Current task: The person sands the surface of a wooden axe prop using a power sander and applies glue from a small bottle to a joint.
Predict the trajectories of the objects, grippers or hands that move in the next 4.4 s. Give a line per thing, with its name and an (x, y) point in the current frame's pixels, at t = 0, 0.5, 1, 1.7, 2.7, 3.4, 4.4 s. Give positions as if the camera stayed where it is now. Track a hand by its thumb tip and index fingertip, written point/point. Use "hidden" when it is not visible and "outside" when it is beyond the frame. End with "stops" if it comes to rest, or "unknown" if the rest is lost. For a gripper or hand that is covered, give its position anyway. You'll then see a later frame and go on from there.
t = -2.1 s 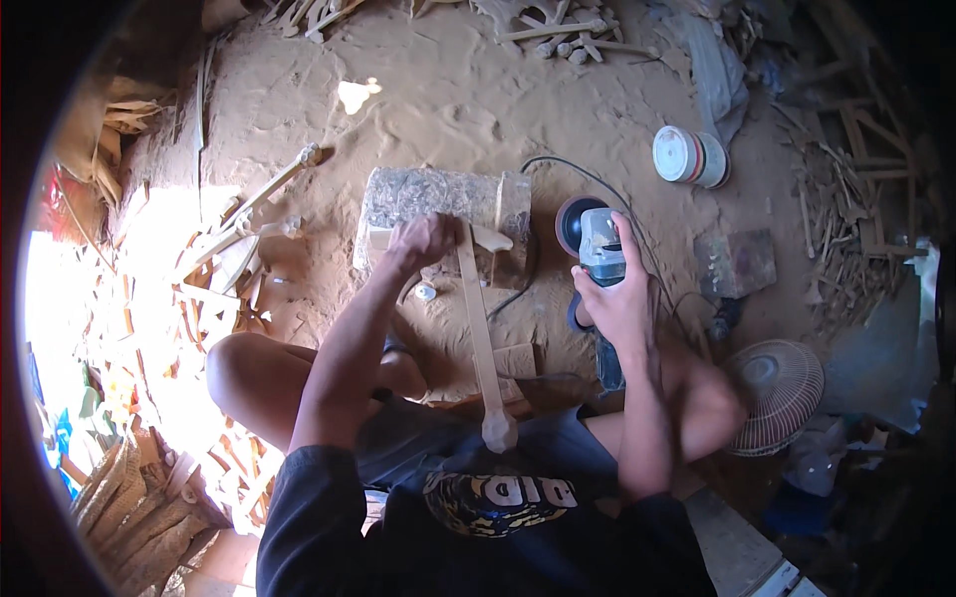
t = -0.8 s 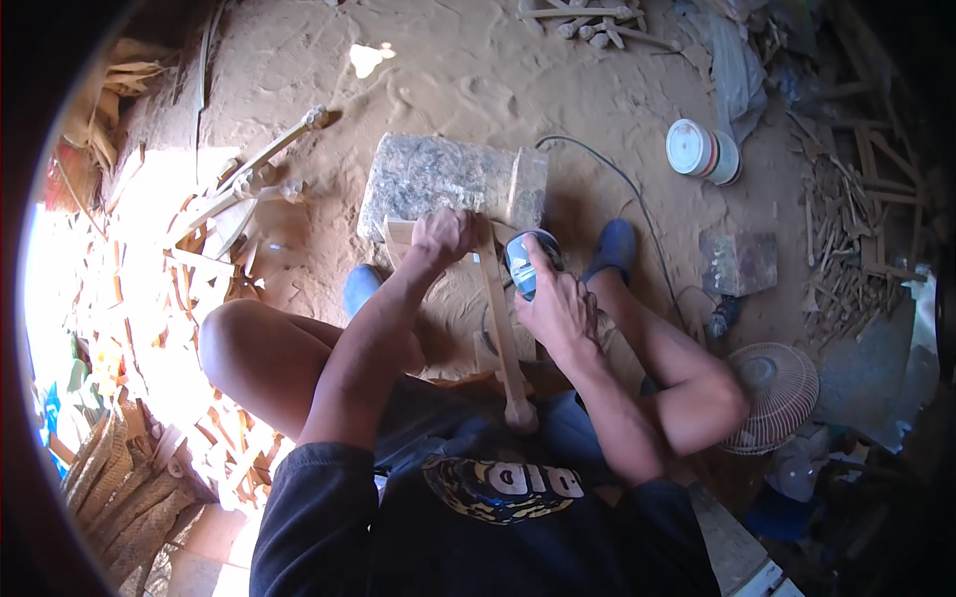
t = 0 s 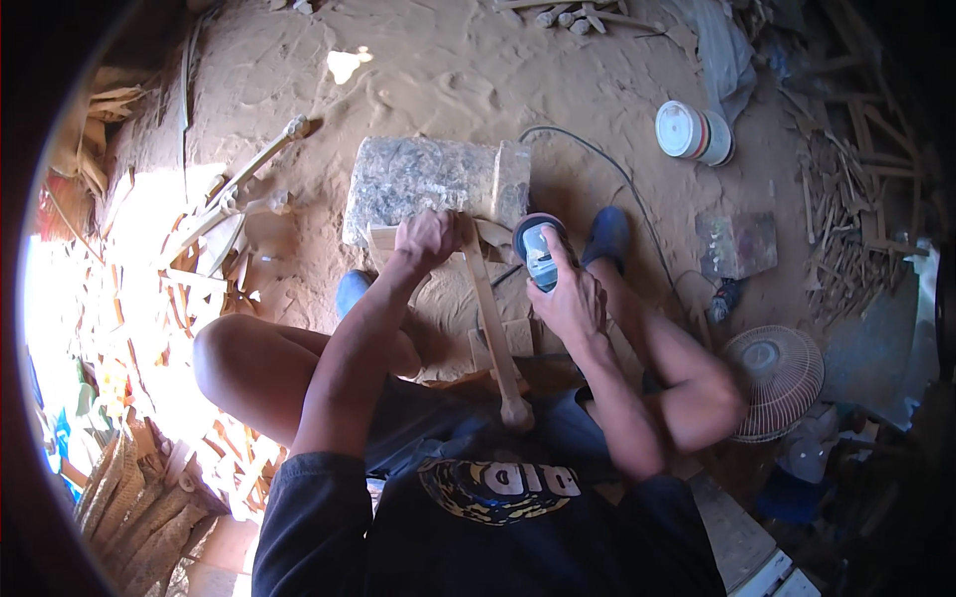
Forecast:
wooden axe prop: (484, 296) (478, 288) (476, 287) (466, 213) (457, 229) (459, 232) (452, 230)
teal angle grinder sander: (550, 284) (576, 279) (595, 289) (678, 263) (549, 281) (554, 265) (523, 287)
left hand: (458, 223)/(448, 230) (456, 217)/(446, 232) (454, 220)/(442, 234) (441, 270)/(443, 251) (444, 200)/(419, 159) (443, 199)/(421, 159) (449, 194)/(407, 149)
right hand: (534, 280)/(549, 225) (549, 261)/(566, 212) (568, 272)/(589, 225) (664, 237)/(712, 194) (531, 289)/(535, 231) (539, 267)/(546, 211) (509, 294)/(507, 234)

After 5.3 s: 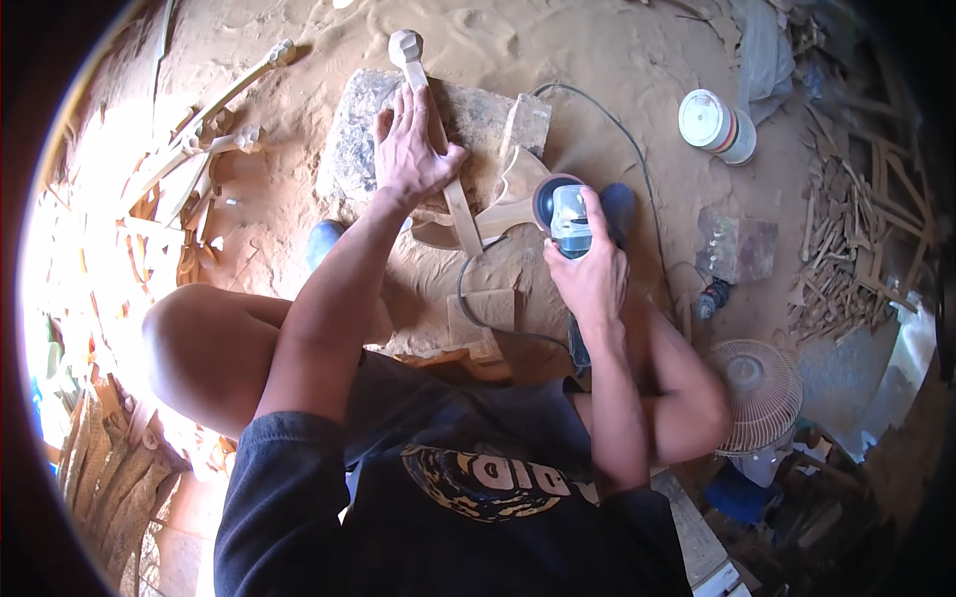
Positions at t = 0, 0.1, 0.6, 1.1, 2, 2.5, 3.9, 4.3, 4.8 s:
wooden axe prop: (453, 194) (455, 193) (453, 191) (453, 191) (451, 192) (453, 185) (484, 154) stops
teal angle grinder sander: (575, 254) (579, 251) (527, 265) (579, 247) (566, 267) (552, 229) (655, 204) (558, 96) (561, 89)
left hand: (455, 147)/(416, 87) (457, 147)/(418, 86) (458, 146)/(417, 86) (454, 145)/(418, 85) (457, 148)/(418, 86) (460, 148)/(424, 83) (488, 173)/(490, 146) (491, 174)/(479, 154) (499, 175)/(483, 157)
right hand: (556, 247)/(588, 193) (557, 245)/(590, 190) (507, 272)/(522, 204) (557, 235)/(594, 185) (547, 257)/(582, 205) (533, 215)/(569, 155) (630, 176)/(682, 130) (513, 78)/(520, 27) (518, 81)/(522, 35)

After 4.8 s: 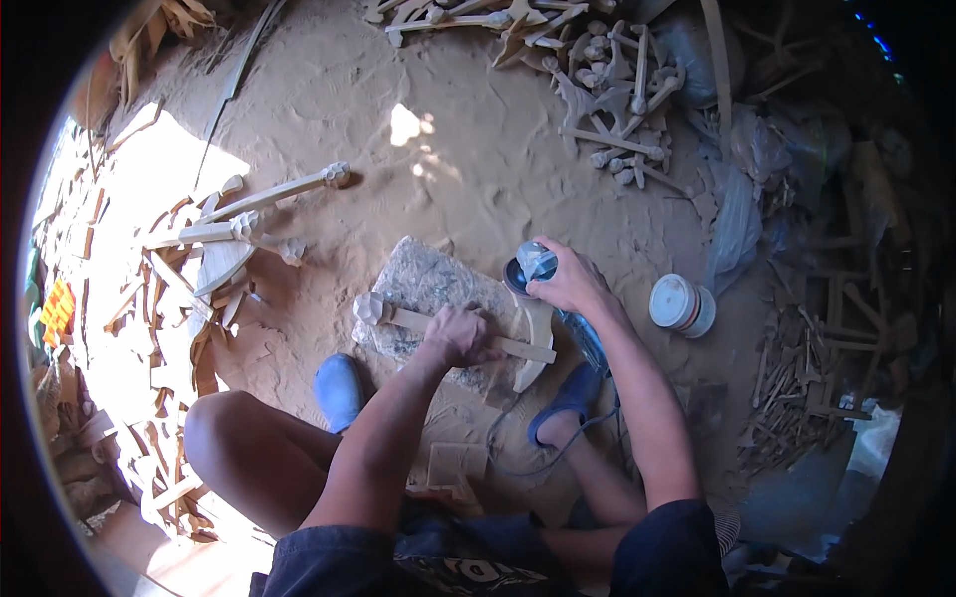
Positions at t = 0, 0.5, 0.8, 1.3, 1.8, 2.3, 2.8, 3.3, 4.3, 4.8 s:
wooden axe prop: (493, 340) (495, 344) (494, 342) (498, 341) (499, 342) (498, 343) (484, 314) (555, 228) (481, 324) (420, 308)
teal angle grinder sander: (565, 298) (562, 297) (570, 290) (618, 315) (570, 311) (618, 327) (729, 443) (722, 474) (711, 477) (674, 454)
left hand: (500, 357)/(488, 337) (500, 358)/(489, 337) (501, 359)/(489, 337) (501, 358)/(493, 338) (499, 355)/(494, 335) (503, 357)/(494, 337) (490, 328)/(475, 306) (549, 266)/(509, 314) (470, 319)/(488, 316) (437, 277)/(417, 265)
right hand: (534, 288)/(544, 241) (534, 289)/(535, 241) (547, 277)/(552, 233) (601, 292)/(617, 261) (544, 286)/(557, 241) (604, 301)/(626, 270) (735, 423)/(774, 388) (740, 459)/(773, 440) (733, 458)/(767, 443) (668, 435)/(720, 400)

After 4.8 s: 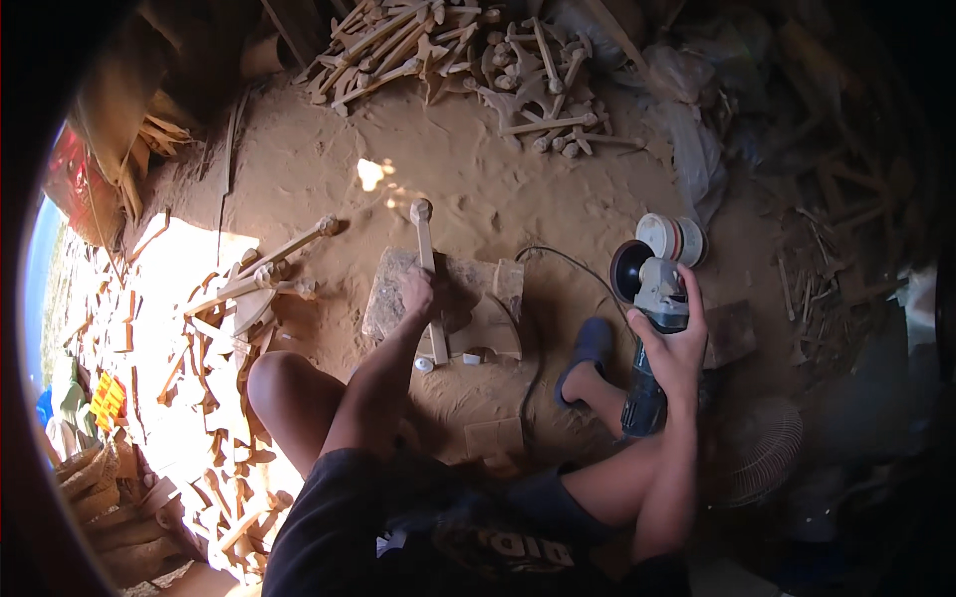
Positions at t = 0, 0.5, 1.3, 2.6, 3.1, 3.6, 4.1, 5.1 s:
wooden axe prop: (436, 310) (410, 310) (413, 320) (425, 317) (428, 322) (429, 321) (449, 323) (445, 330)
teal angle grinder sander: (656, 331) (516, 321) (478, 311) (461, 347) (463, 347) (483, 312) (574, 358) (547, 375)
left hand: (442, 280)/(424, 277) (421, 257)/(423, 266) (421, 254)/(421, 263) (418, 264)/(419, 272) (419, 265)/(419, 271) (418, 265)/(419, 274) (434, 271)/(438, 282) (429, 269)/(433, 287)
right hand: (637, 312)/(676, 266) (500, 326)/(495, 271) (469, 324)/(453, 280) (456, 359)/(439, 312) (456, 359)/(438, 312) (482, 332)/(452, 287) (554, 351)/(579, 309) (528, 376)/(553, 331)

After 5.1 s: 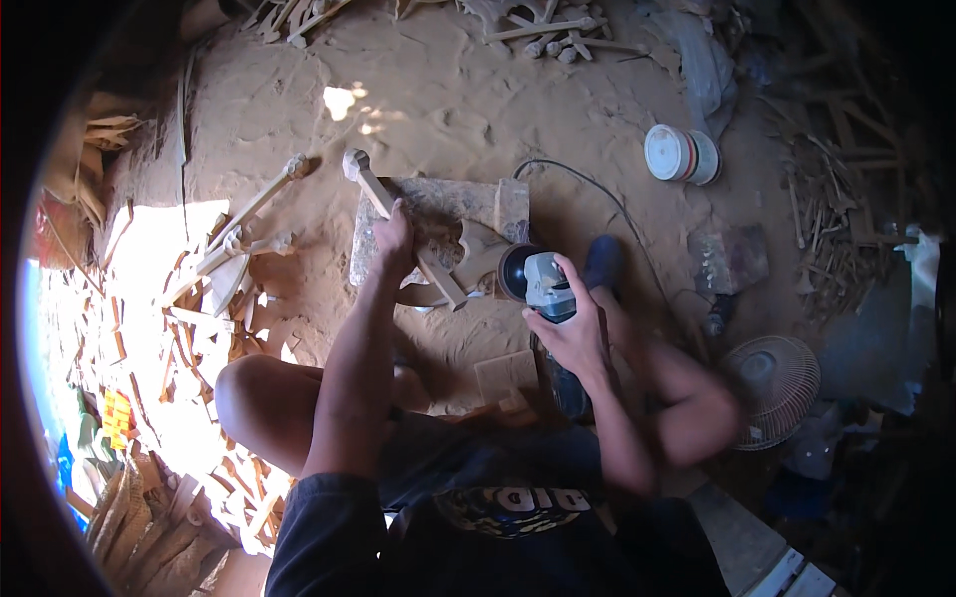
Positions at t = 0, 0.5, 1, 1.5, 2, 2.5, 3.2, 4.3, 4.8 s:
teal angle grinder sander: (556, 313) (529, 318) (537, 309) (544, 307) (534, 308) (552, 311) (562, 309) (499, 264) (494, 273)
left hand: (400, 198)/(408, 218) (406, 199)/(415, 216) (404, 198)/(411, 216) (401, 198)/(409, 216) (405, 197)/(414, 218) (399, 198)/(407, 218) (400, 199)/(409, 216) (417, 203)/(410, 208) (419, 201)/(412, 204)
right hand: (533, 316)/(558, 261) (502, 320)/(523, 261) (509, 307)/(532, 251) (520, 300)/(545, 248) (506, 304)/(529, 248) (533, 309)/(565, 261) (544, 303)/(578, 261) (492, 276)/(466, 221) (490, 291)/(459, 239)

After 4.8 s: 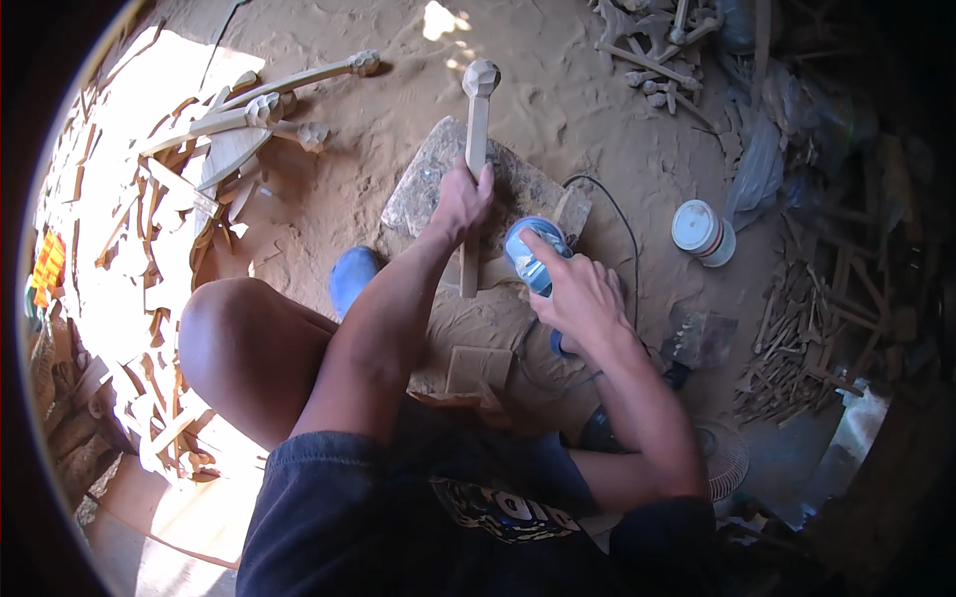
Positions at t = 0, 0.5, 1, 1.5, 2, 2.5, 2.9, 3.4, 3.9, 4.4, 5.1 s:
wooden axe prop: (472, 236) (474, 241) (473, 241) (474, 235) (467, 223) (493, 68) (351, 54) (308, 36) (361, 4) (466, 71) (363, 31)
teal angle grinder sander: (553, 282) (556, 265) (540, 283) (571, 263) (657, 369) (668, 366) (571, 294) (533, 262) (543, 248) (545, 234) (545, 234)
left hand: (490, 166)/(474, 164) (494, 165)/(475, 166) (494, 165)/(476, 166) (493, 164)/(478, 162) (492, 163)/(482, 164) (508, 15)/outside unknown
right hand: (539, 297)/(533, 232) (553, 280)/(542, 214) (536, 298)/(527, 234) (565, 282)/(548, 217) (653, 333)/(693, 312) (676, 337)/(647, 299) (588, 264)/(519, 254) (507, 321)/(529, 290) (517, 290)/(542, 249) (437, 305)/(441, 304) (453, 284)/(454, 274)

